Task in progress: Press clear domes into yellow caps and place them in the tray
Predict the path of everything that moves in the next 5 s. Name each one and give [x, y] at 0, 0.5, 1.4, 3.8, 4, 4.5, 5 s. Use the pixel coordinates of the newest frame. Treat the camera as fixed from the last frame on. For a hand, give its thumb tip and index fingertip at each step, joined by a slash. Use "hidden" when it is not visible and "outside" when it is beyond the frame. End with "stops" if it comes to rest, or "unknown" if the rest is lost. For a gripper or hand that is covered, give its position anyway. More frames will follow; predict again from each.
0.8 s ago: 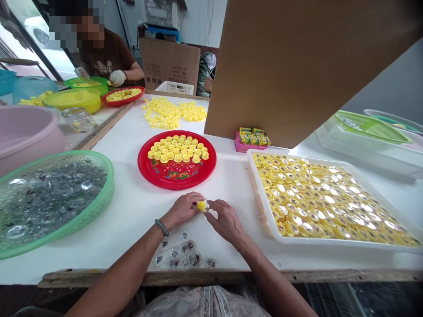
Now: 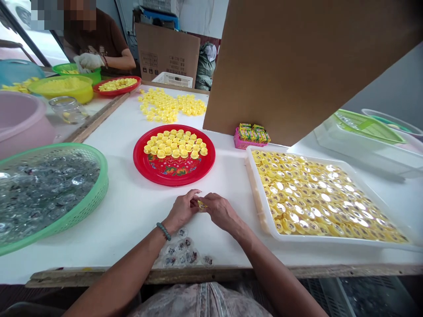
yellow cap: [200, 204] [202, 203] [202, 204] [325, 171] [307, 169] hidden hidden
clear printed dome: [201, 204] [203, 203] [203, 204] [326, 170] [308, 168] hidden hidden
right hand: [208, 207]/[198, 205] [206, 207]/[199, 199] [205, 205]/[202, 206] [321, 174]/[318, 168] [309, 174]/[304, 167] [323, 177]/[317, 164] unknown

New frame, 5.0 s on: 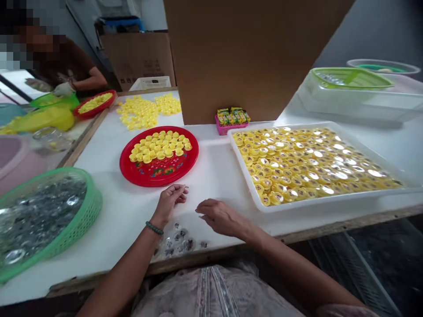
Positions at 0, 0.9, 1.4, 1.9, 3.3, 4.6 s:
yellow cap: hidden [146, 158] [151, 163] [154, 166] hidden [188, 198]
left hand: [185, 186]/[186, 188] [146, 159]/[148, 155] [152, 163]/[152, 160] [154, 166]/[155, 163] [189, 198]/[192, 198] [184, 196]/[189, 195]

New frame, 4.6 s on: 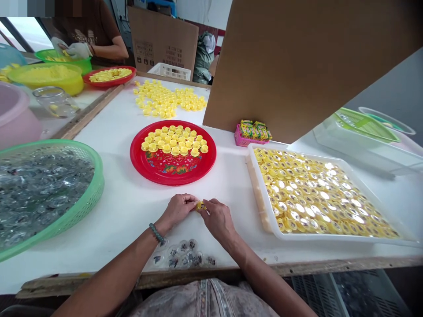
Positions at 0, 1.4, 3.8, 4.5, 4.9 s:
yellow cap: [200, 205] [229, 211] hidden hidden hidden
clear printed dome: [202, 206] [230, 212] hidden hidden hidden
right hand: [203, 209]/[201, 207] [227, 218]/[229, 211] [318, 172]/[306, 161] [205, 242]/[198, 240] [201, 234]/[198, 225]

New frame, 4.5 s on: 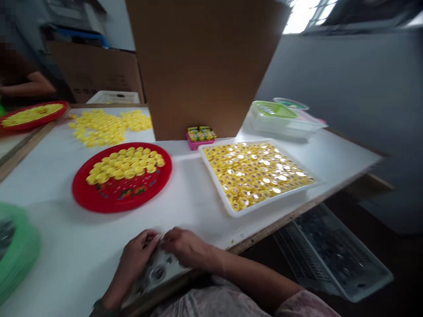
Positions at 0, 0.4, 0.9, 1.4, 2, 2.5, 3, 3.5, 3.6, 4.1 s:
yellow cap: hidden [129, 174] [129, 174] [129, 174] [129, 174] [129, 174] [130, 179] [131, 185] [136, 186] [163, 216]
clear printed dome: hidden [167, 237] [165, 225] [165, 218] [163, 217] [165, 212] [173, 206] [171, 208] [174, 208] [179, 215]
left hand: [161, 235]/[160, 235] [164, 234]/[164, 228] [159, 223]/[160, 218] [161, 218]/[165, 214] [163, 217]/[163, 220] [163, 209]/[167, 211] [133, 173]/[135, 168] [133, 185]/[136, 181] [138, 189]/[142, 184] [159, 220]/[169, 207]
right hand: [174, 251]/[166, 252] [170, 245]/[165, 237] [170, 231]/[165, 222] [169, 215]/[170, 211] [168, 219]/[163, 203] [167, 215]/[161, 208] [172, 209]/[170, 201] [170, 213]/[168, 204] [172, 213]/[170, 204] [179, 220]/[174, 211]

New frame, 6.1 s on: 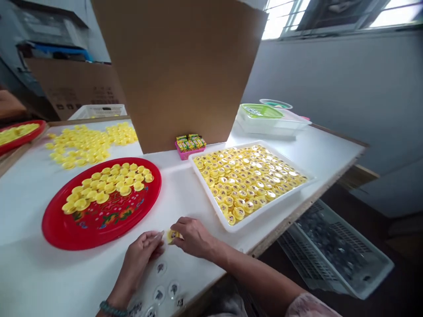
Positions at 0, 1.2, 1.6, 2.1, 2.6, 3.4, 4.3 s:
clear printed dome: hidden hidden [158, 251] [159, 251] [158, 248] [161, 239] [168, 231]
left hand: [162, 235]/[160, 236] [149, 246]/[149, 246] [155, 257]/[158, 249] [156, 248]/[155, 249] [161, 254]/[160, 250] [157, 237]/[162, 239] [128, 194]/[123, 190]
right hand: [174, 239]/[173, 232] [159, 277]/[156, 280] [166, 258]/[156, 247] [161, 252]/[162, 238] [164, 244]/[158, 240] [164, 242]/[157, 234] [168, 234]/[164, 225]

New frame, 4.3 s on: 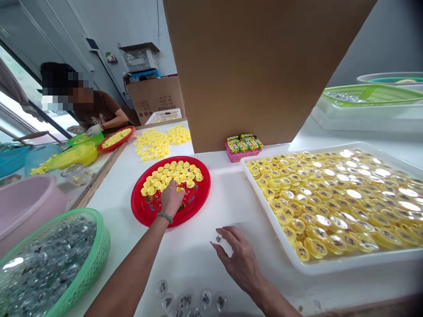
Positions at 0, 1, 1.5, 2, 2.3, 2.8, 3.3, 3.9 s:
yellow cap: [180, 189] [202, 250] [206, 254] [207, 256] [206, 253] [214, 257] [296, 201] hidden
clear printed dome: [218, 239] [208, 248] [212, 256] [208, 255] [208, 252] [215, 257] [296, 199] hidden
left hand: [182, 190]/[179, 185] [197, 243]/[201, 244] [202, 246]/[206, 245] [203, 249]/[208, 251] [208, 254]/[206, 252] [208, 249]/[205, 242] stops
right hand: [218, 242]/[215, 231] [209, 253]/[203, 244] [212, 261]/[210, 256] [212, 258]/[209, 256] [211, 257]/[212, 260] [218, 265]/[219, 260] [293, 203]/[289, 195] [290, 204]/[283, 189]

